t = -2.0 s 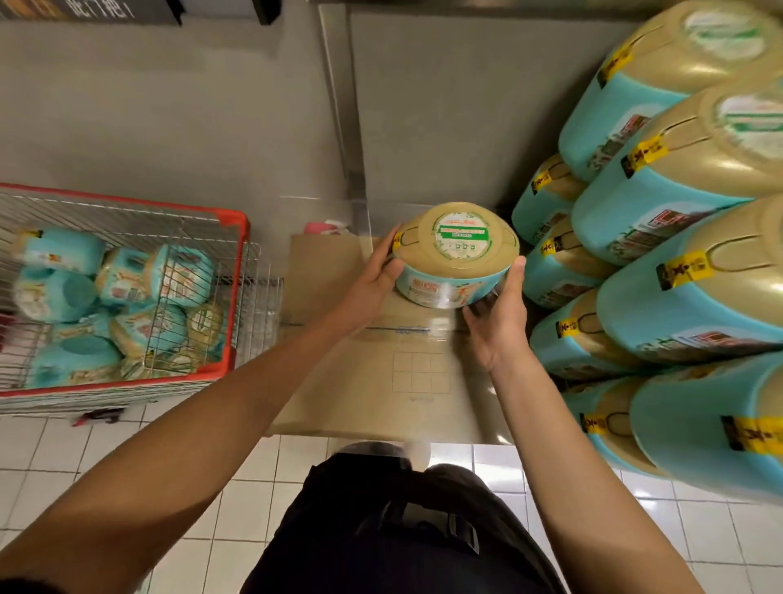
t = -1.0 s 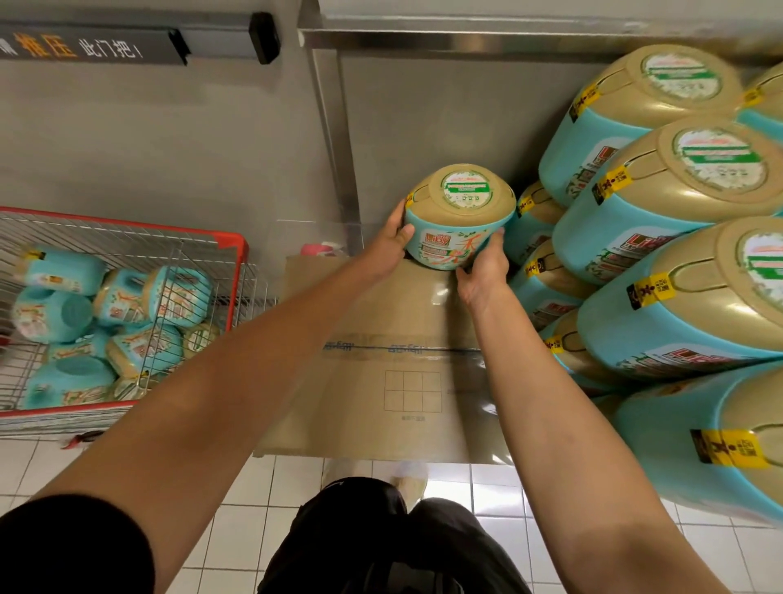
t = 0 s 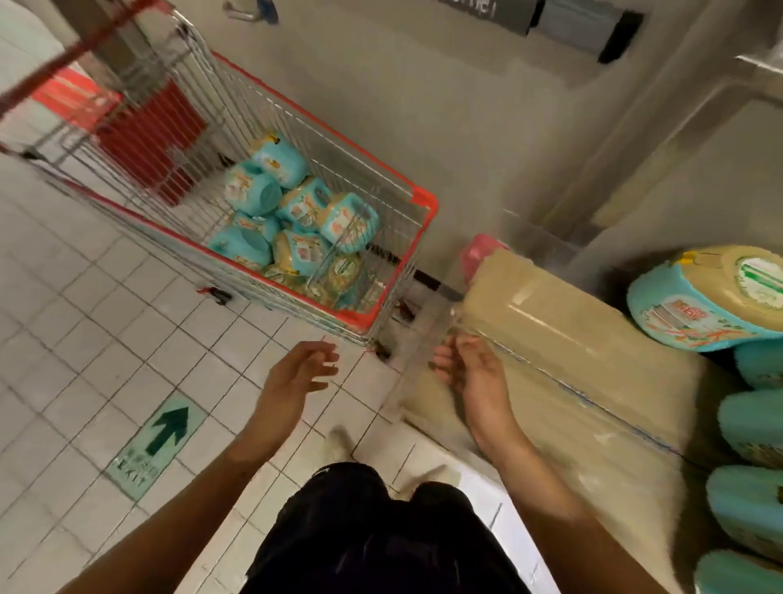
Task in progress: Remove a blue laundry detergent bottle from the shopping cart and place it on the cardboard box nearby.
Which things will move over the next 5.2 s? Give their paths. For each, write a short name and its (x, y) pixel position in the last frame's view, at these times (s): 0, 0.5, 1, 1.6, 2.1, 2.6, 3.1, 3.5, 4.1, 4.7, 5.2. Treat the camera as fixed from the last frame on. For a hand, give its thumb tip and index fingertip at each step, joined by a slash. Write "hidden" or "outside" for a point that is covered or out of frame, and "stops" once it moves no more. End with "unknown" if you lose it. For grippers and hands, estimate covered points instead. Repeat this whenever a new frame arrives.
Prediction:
blue detergent bottle with gold lid: (251, 190) (251, 190) (251, 190) (251, 190) (246, 179) (260, 203) (229, 202) (223, 178) (251, 259) (347, 387) (502, 377)
left hand: (321, 350)/(334, 349) (120, 362)/(139, 352) (92, 236)/(116, 237) (138, 172)/(148, 170) (213, 175)/(216, 180) (228, 182)/(243, 189) (194, 173)/(214, 192) (189, 125)/(216, 158) (252, 198)/(264, 235) (375, 332)/(376, 360) (533, 325)/(522, 346)
right hand: (457, 346)/(447, 344) (319, 324)/(303, 327) (264, 236)/(259, 247) (220, 147)/(214, 152) (222, 149)/(239, 152) (237, 170)/(259, 161) (212, 148)/(245, 171) (237, 132)/(247, 159) (284, 253)/(277, 272) (403, 428)/(385, 409) (591, 424)/(538, 405)

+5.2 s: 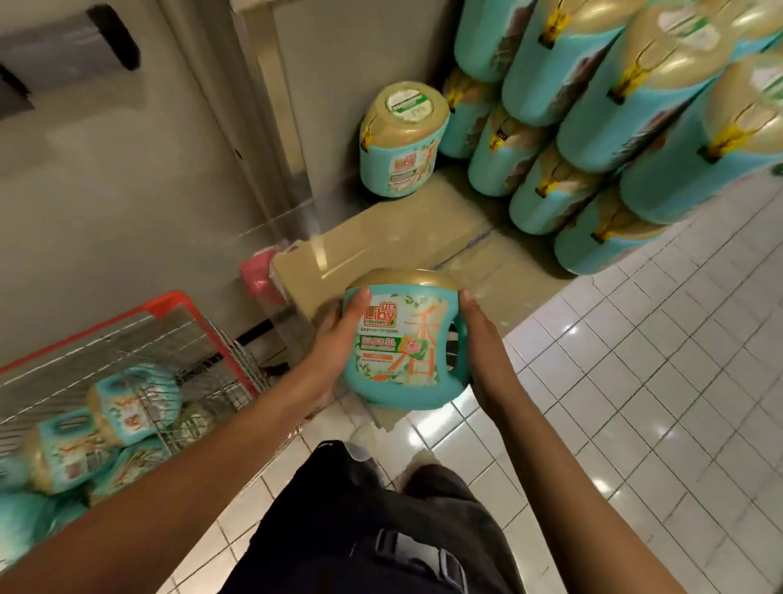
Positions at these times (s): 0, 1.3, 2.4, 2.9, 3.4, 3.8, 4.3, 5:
blue detergent bottle with gold lid: (405, 339) (411, 51) (407, 73) stops
blue detergent bottle with gold lid: (18, 521) (18, 521) (18, 521) (18, 521) (18, 521) (18, 521) (6, 518) (10, 537)
left hand: (372, 290)/(381, 303) (416, 37)/(355, 9) (130, 552)/(153, 522) outside outside outside outside outside
right hand: (468, 290)/(434, 316) (444, 64)/(462, 58) (276, 369)/(264, 371) (139, 545)/(126, 557) outside outside outside outside

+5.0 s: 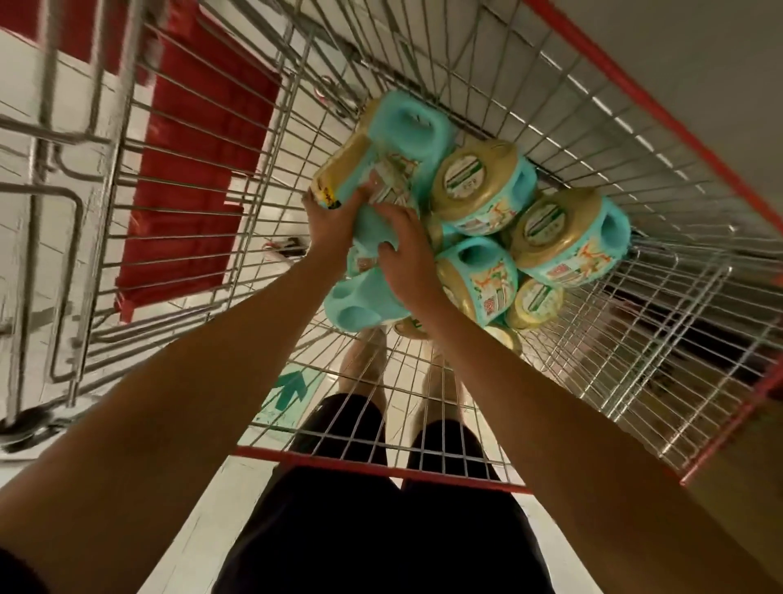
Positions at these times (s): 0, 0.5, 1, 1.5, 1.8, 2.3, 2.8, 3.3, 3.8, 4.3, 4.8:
blue detergent bottle with gold lid: (367, 194) (399, 285) (558, 464) outside outside outside outside outside outside outside outside
left hand: (370, 190)/(333, 191) (360, 287)/(376, 276) (613, 471)/(624, 478) outside outside outside outside outside outside outside outside
right hand: (386, 251)/(381, 214) (490, 243)/(447, 249) (755, 552)/(622, 453) outside outside outside outside outside outside outside outside

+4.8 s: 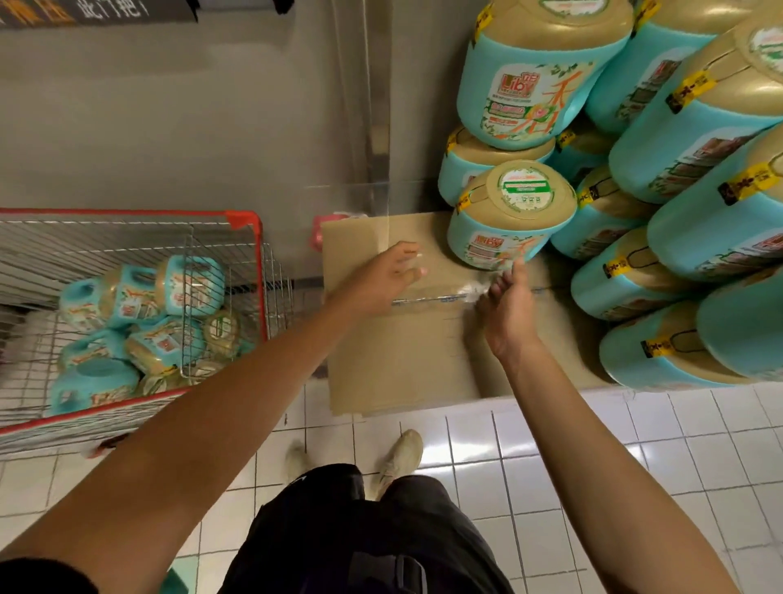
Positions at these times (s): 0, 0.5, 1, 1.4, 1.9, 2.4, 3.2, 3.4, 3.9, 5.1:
blue detergent bottle with gold lid: (190, 284) (190, 284) (190, 284) (190, 284) (190, 284) (186, 283) (110, 291) (75, 277) (112, 256) (524, 136)
left hand: (424, 272)/(422, 248) (142, 393)/(159, 382) outside outside/(4, 368) (99, 313)/(116, 318) (161, 290)/(182, 307) (48, 278)/(80, 293) (6, 258)/(47, 267) (43, 198)/(107, 228) (473, 88)/(487, 95)
right hand: (515, 260)/(488, 260) (259, 343)/(256, 342) (101, 375)/(91, 394) (90, 298)/(87, 317) (144, 251)/(141, 265) (191, 263)/(211, 266) (151, 263)/(159, 282) (129, 254)/(127, 273) (186, 264)/(185, 268) (601, 170)/(555, 160)

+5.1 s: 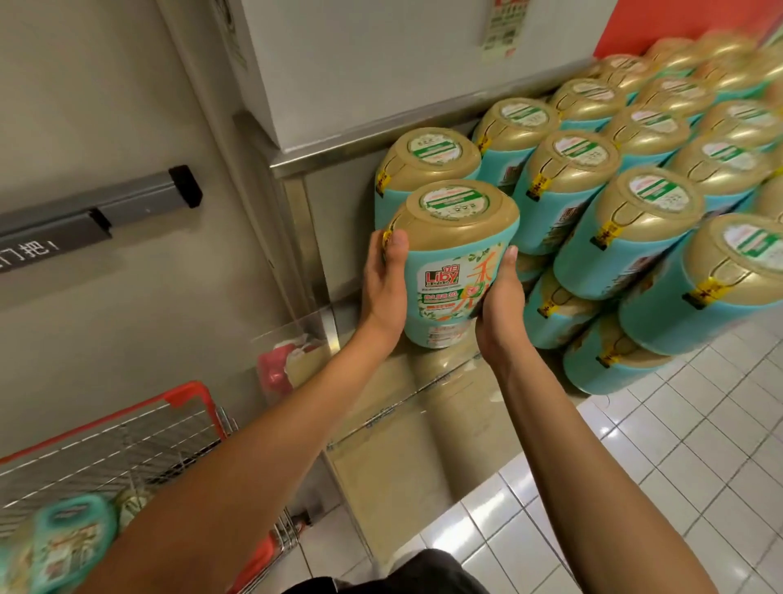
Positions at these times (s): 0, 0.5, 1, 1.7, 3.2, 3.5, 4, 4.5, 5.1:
blue detergent bottle with gold lid: (450, 251) (465, 238) (475, 236) (478, 228) stops
blue detergent bottle with gold lid: (102, 593) (102, 593) (102, 593) (102, 593) (95, 591) (101, 588) outside outside (174, 548)
left hand: (403, 235)/(410, 232) (432, 225)/(420, 210) (448, 229)/(423, 214) (235, 412)/(249, 401) outside (100, 589)/outside outside outside (91, 531)/(181, 511)
right hand: (508, 252)/(470, 253) (517, 249)/(486, 250) (522, 254)/(494, 252) (370, 383)/(367, 368) (135, 537)/(153, 537) (131, 536)/(153, 537) (93, 531)/(100, 549) outside/(16, 572) (243, 458)/(234, 481)

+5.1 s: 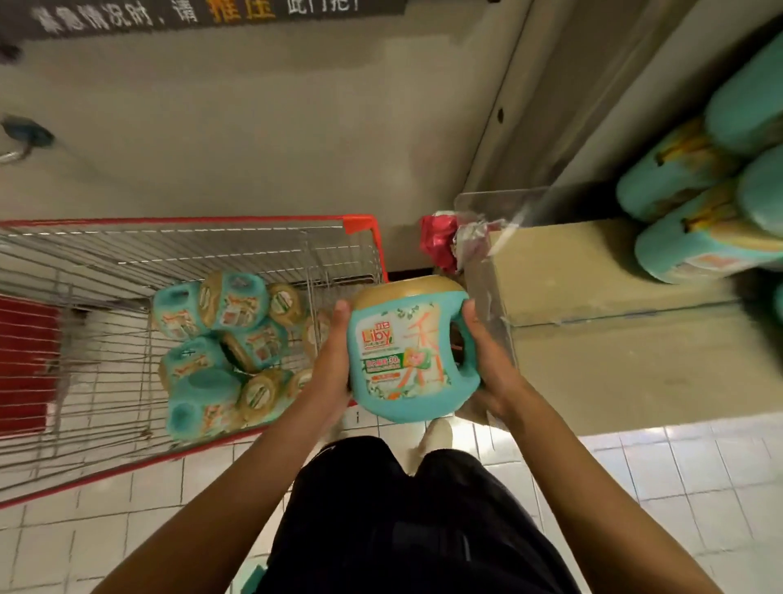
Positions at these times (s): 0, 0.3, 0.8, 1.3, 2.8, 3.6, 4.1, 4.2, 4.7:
blue detergent bottle with gold lid: (412, 349) (543, 357) (678, 371) (736, 353) outside (749, 308) hidden hidden hidden
left hand: (354, 304)/(392, 322) (474, 292)/(496, 314) (599, 336)/(590, 301) (653, 358)/(642, 296) (760, 324)/(712, 272) (444, 331)/(453, 325) (221, 365)/(235, 358) (195, 375)/(207, 368) (172, 369)/(178, 369)
right hand: (469, 302)/(433, 318) (584, 320)/(530, 320) (692, 354)/(642, 339) (740, 360)/(700, 337) outside (519, 319)/(511, 323) (322, 312)/(321, 321) (292, 315)/(294, 325) (222, 312)/(226, 320)

